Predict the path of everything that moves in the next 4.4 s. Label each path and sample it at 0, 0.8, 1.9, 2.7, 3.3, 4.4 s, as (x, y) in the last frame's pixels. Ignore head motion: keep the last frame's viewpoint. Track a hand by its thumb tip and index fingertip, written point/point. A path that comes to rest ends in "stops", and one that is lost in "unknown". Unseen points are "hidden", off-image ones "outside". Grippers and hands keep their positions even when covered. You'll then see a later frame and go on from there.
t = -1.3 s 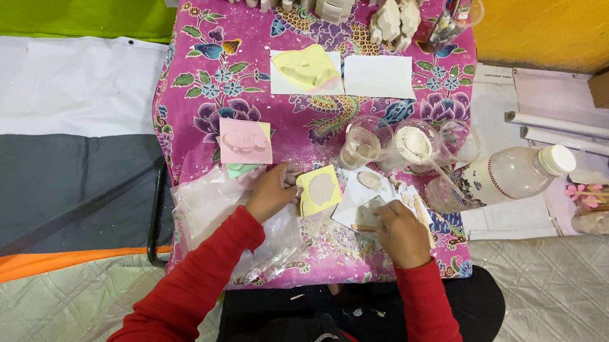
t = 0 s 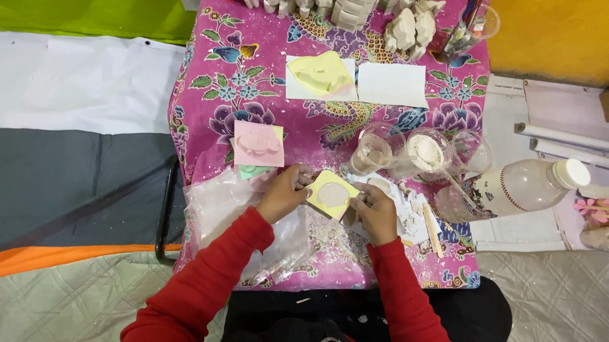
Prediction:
blank white paper card: (391, 85) (391, 85) (393, 79) (361, 217) (375, 216) (372, 218)
left hand: (310, 192)/(309, 171) (312, 195)/(311, 179) (309, 191)/(308, 174) (309, 193)/(308, 182) stops
right hand: (354, 201)/(356, 187) (373, 195)/(372, 188) (425, 88)/(430, 67) (395, 219)/(390, 205) (413, 227)/(410, 219) (414, 232)/(415, 223)

